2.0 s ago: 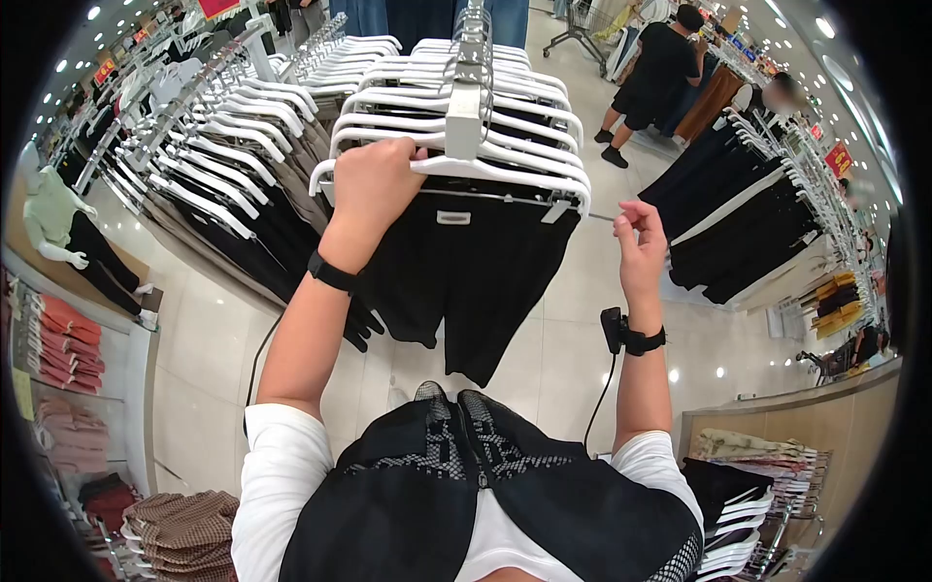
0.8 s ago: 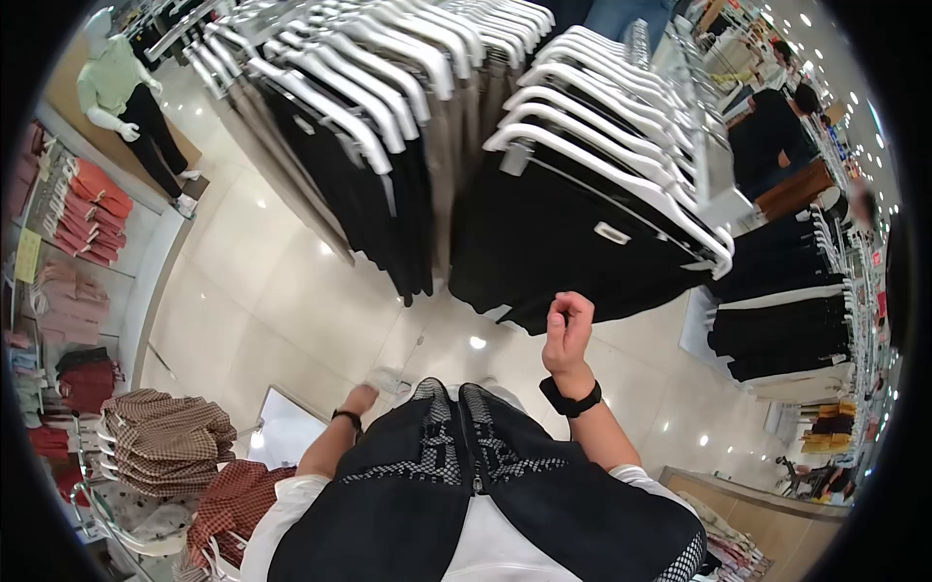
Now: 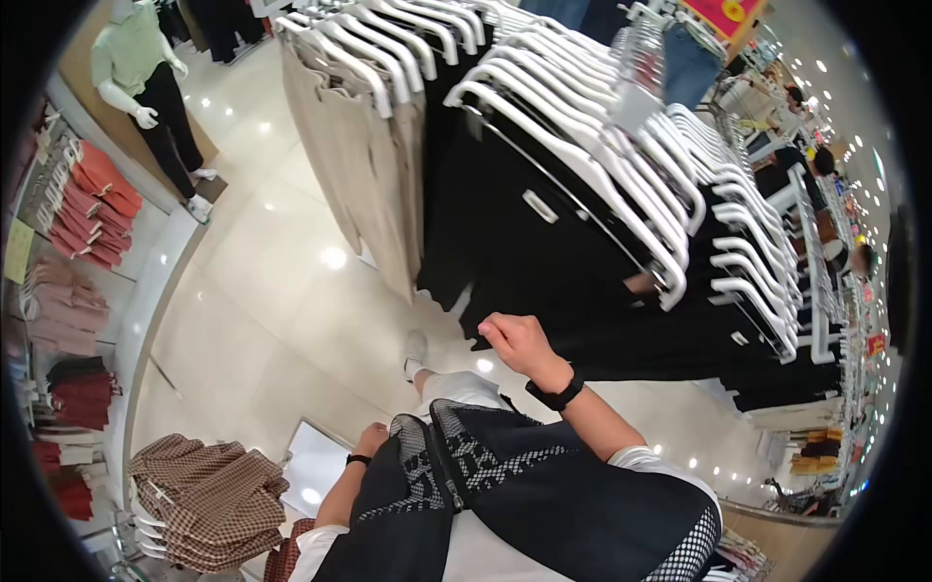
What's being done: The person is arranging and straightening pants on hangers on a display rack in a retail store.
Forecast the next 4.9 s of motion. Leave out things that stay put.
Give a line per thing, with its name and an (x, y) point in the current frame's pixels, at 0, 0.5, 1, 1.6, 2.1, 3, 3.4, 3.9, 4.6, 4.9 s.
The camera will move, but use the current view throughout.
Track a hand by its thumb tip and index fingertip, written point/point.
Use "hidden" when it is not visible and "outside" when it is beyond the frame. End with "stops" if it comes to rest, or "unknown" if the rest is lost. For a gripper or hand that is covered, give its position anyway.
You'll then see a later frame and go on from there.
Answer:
beige pants on white hanger: (347, 160) (347, 160) (347, 160) (339, 135) (312, 115) (293, 124) (289, 128) (280, 125) (275, 126) (283, 139)
beige pants on white hanger: hidden hidden hidden (278, 20) (278, 20) (278, 20) (278, 20) (279, 37) (268, 56) (269, 72)
left hand: (388, 428)/(384, 429) (297, 340)/(303, 346) (295, 239)/(292, 229) (286, 109)/(292, 101) (263, 39)/(279, 39) (266, 88)/(269, 72) (266, 63)/(249, 71) (261, 57)/(244, 66) (270, 64)/(266, 32) (281, 72)/(289, 53)
right hand: (481, 327)/(493, 334) (382, 196)/(389, 195) (378, 155)/(402, 147) (367, 129)/(411, 129) (396, 77)/(418, 85) (313, 97)/(334, 91) (361, 42)/(380, 14) (381, 58)/(373, 35) (349, 98)/(346, 90) (332, 123)/(333, 117)

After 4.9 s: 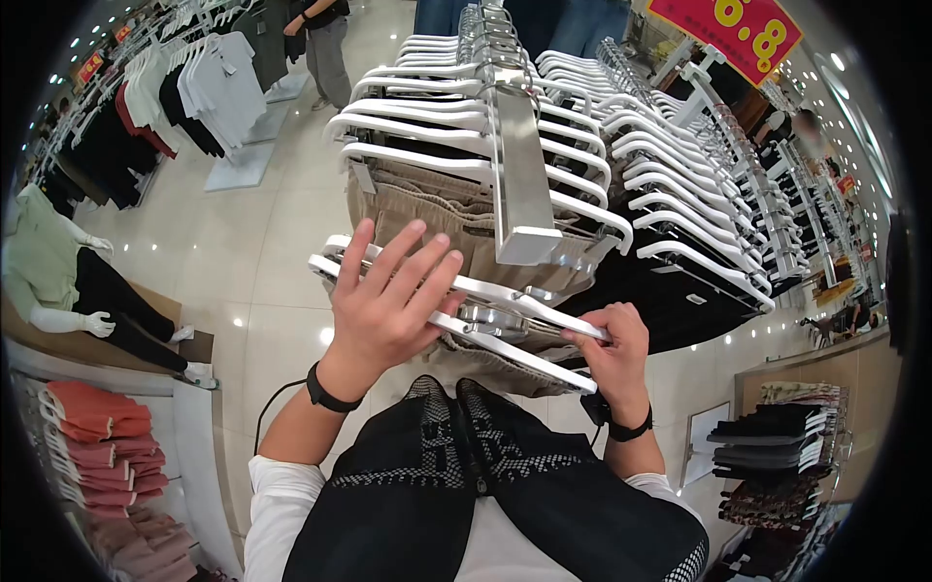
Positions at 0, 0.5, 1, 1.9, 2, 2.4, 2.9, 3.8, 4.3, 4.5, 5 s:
beige pants on white hanger: (459, 354) (458, 370) (449, 349) (456, 345) (454, 347) (443, 361) (436, 366) (471, 350) (472, 355) (458, 361) (401, 343)
beige pants on white hanger: (484, 317) (494, 318) (460, 327) (464, 325) (461, 324) (450, 334) (444, 342) (478, 332) (474, 338) (458, 344) (409, 328)
beige pants on white hanger: (459, 218) (459, 218) (459, 218) (459, 218) (459, 218) (463, 247) (467, 282) (482, 316) (474, 324) (458, 328) (417, 315)
beige pants on white hanger: hidden hidden hidden hidden hidden hidden (465, 232) (465, 232) (465, 232) (463, 237) (439, 238)
left hand: (446, 289)/(450, 257) (442, 309)/(455, 292) (438, 307)/(428, 289) (425, 301)/(410, 315) (414, 296)/(401, 314) (405, 297)/(387, 326) (405, 300)/(386, 325) (446, 319)/(447, 303) (438, 308)/(425, 315) (417, 314)/(404, 324) (372, 292)/(360, 295)
right hand: (568, 330)/(578, 328) (563, 328)/(577, 324) (546, 352)/(553, 338) (523, 351)/(521, 314) (555, 318)/(566, 266) (555, 223)/(585, 192) (589, 269)/(616, 255) (560, 347)/(564, 318) (576, 226)/(588, 181) (554, 200)/(569, 156) (588, 231)/(611, 210)

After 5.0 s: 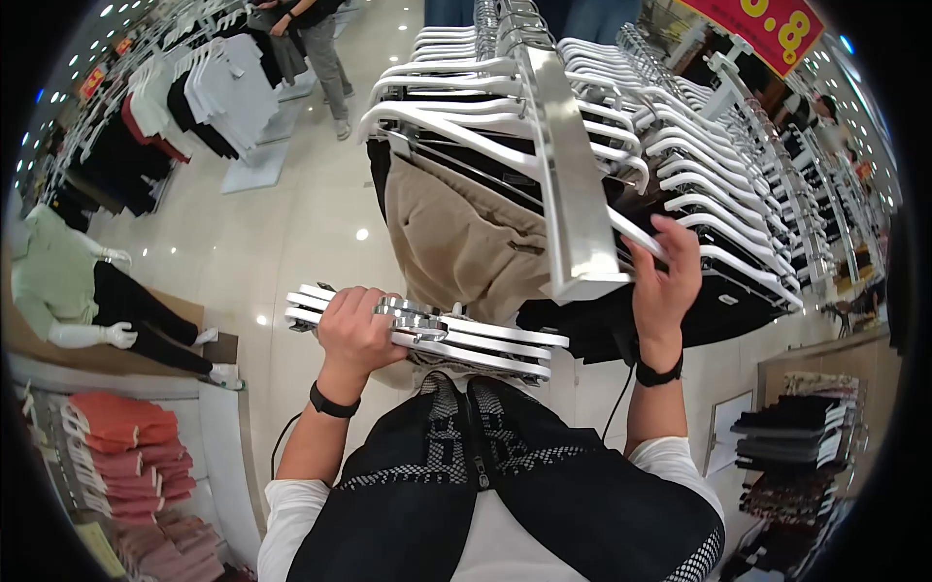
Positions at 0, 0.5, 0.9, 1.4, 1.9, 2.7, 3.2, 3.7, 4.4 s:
beige pants on white hanger: (437, 358) (405, 346) (396, 345) (415, 345) (465, 349) (481, 375) (459, 372) (468, 348) (462, 355)
beige pants on white hanger: (444, 340) (410, 331) (402, 333) (421, 331) (475, 329) (495, 365) (470, 358) (482, 335) (510, 304)
beige pants on white hanger: (451, 324) (427, 323) (420, 323) (434, 317) (477, 312) (548, 281) (491, 258) (488, 248) (488, 248)
beige pants on white hanger: (473, 247) (491, 307) (497, 268) (464, 237) (485, 227) (485, 227) hidden hidden hidden
left hand: (405, 305)/(392, 310) (399, 296)/(387, 295) (389, 293)/(376, 292) (380, 308)/(371, 303) (430, 312)/(433, 303) (468, 328)/(453, 331) (445, 325)/(430, 329) (455, 307)/(446, 306) (451, 308)/(431, 300)
right hand: (627, 239)/(652, 218) (601, 353)/(612, 352) (631, 291)/(648, 291) (589, 188)/(600, 179) (545, 334)/(535, 311) (660, 257)/(664, 247) (605, 189)/(608, 175) (527, 356)/(537, 348) (609, 297)/(630, 297)

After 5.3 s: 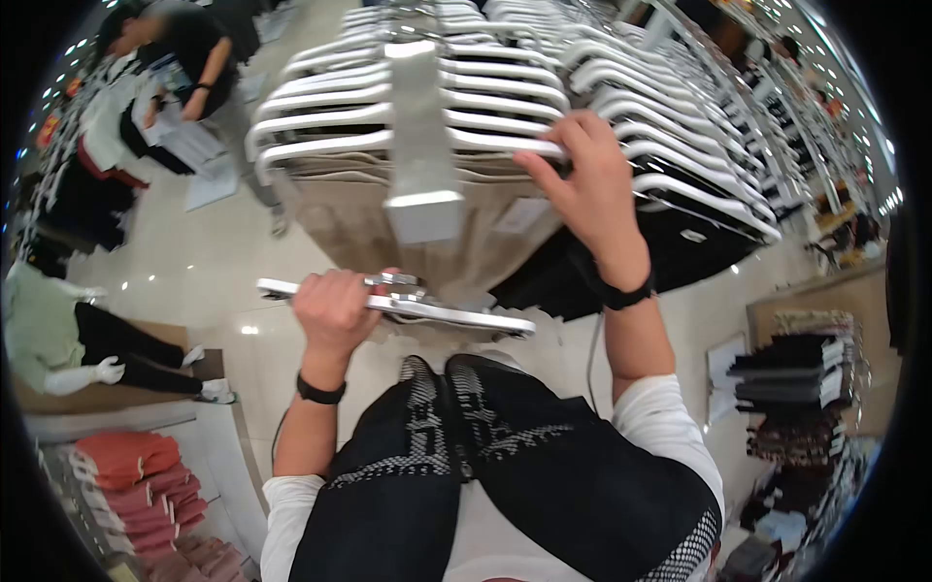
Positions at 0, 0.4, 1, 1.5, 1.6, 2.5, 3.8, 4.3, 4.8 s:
beige pants on white hanger: (415, 320) (457, 308) (500, 251) (448, 235) (452, 230) (546, 258) hidden hidden hidden
beige pants on white hanger: (430, 226) (490, 161) (490, 161) (490, 161) (490, 161) hidden hidden hidden hidden
left hand: (382, 275)/(361, 294) (405, 248)/(388, 273) (462, 303)/(487, 287) (474, 295)/(485, 278) (493, 303)/(502, 288) (620, 327)/(615, 323) (655, 288)/(648, 290) (665, 282)/(659, 287) (674, 318)/(668, 322)
right hand: (521, 156)/(550, 139) (514, 323)/(518, 278) (600, 212)/(619, 189) (545, 209)/(547, 179) (571, 229)/(596, 183) (717, 323)/(730, 302) (769, 256)/(771, 246) (778, 237)/(778, 216) (770, 222)/(767, 199)

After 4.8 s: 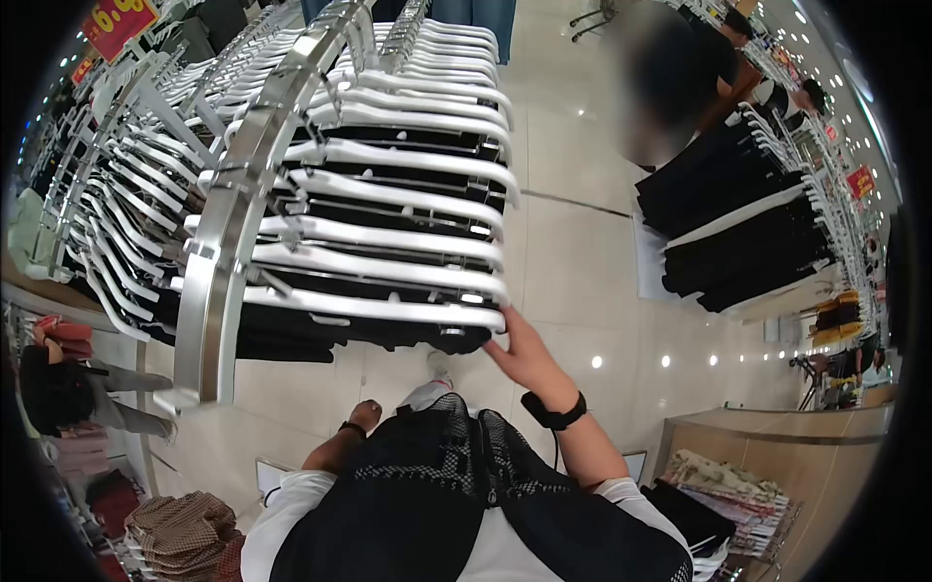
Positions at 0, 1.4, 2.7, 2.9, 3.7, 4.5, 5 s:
left hand: (379, 407)/(379, 408) (518, 345)/(516, 349) (512, 148)/(503, 163) (508, 131)/(500, 146) (461, 120)/(457, 129) (422, 88)/(424, 94) (467, 97)/(468, 98)
right hand: (482, 342)/(490, 291) (570, 155)/(552, 140) (507, 31)/(497, 31) (492, 29)/(482, 31) (407, 30)/(397, 36) (314, 55)/(310, 63) (328, 66)/(326, 76)

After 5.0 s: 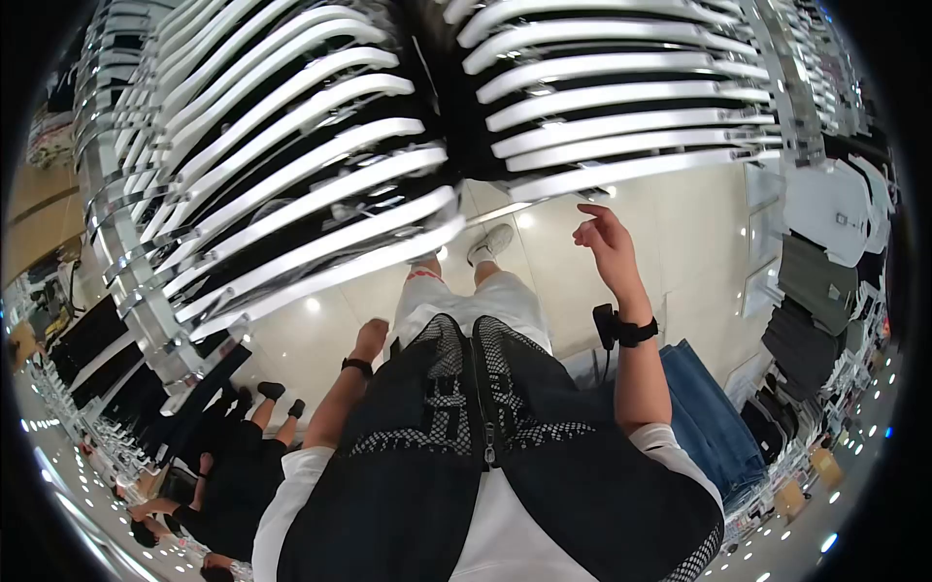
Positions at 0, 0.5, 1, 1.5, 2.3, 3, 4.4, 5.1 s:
gray pants on white hanger: (335, 276) (335, 276) (335, 276) (335, 276) (335, 276) (318, 268) (361, 236) (344, 244)
left hand: (384, 326)/(387, 328) (375, 306)/(376, 307) (384, 283)/(385, 279) (392, 247)/(398, 239) (403, 299)/(406, 298) (387, 309)/(391, 312) (363, 251)/(353, 231) (405, 261)/(410, 251)
right hand: (584, 226)/(578, 208) (522, 220)/(520, 218) (539, 212)/(536, 205) (544, 272)/(522, 249) (467, 335)/(429, 315) (375, 280)/(354, 265) (396, 274)/(383, 255) (513, 315)/(459, 316)

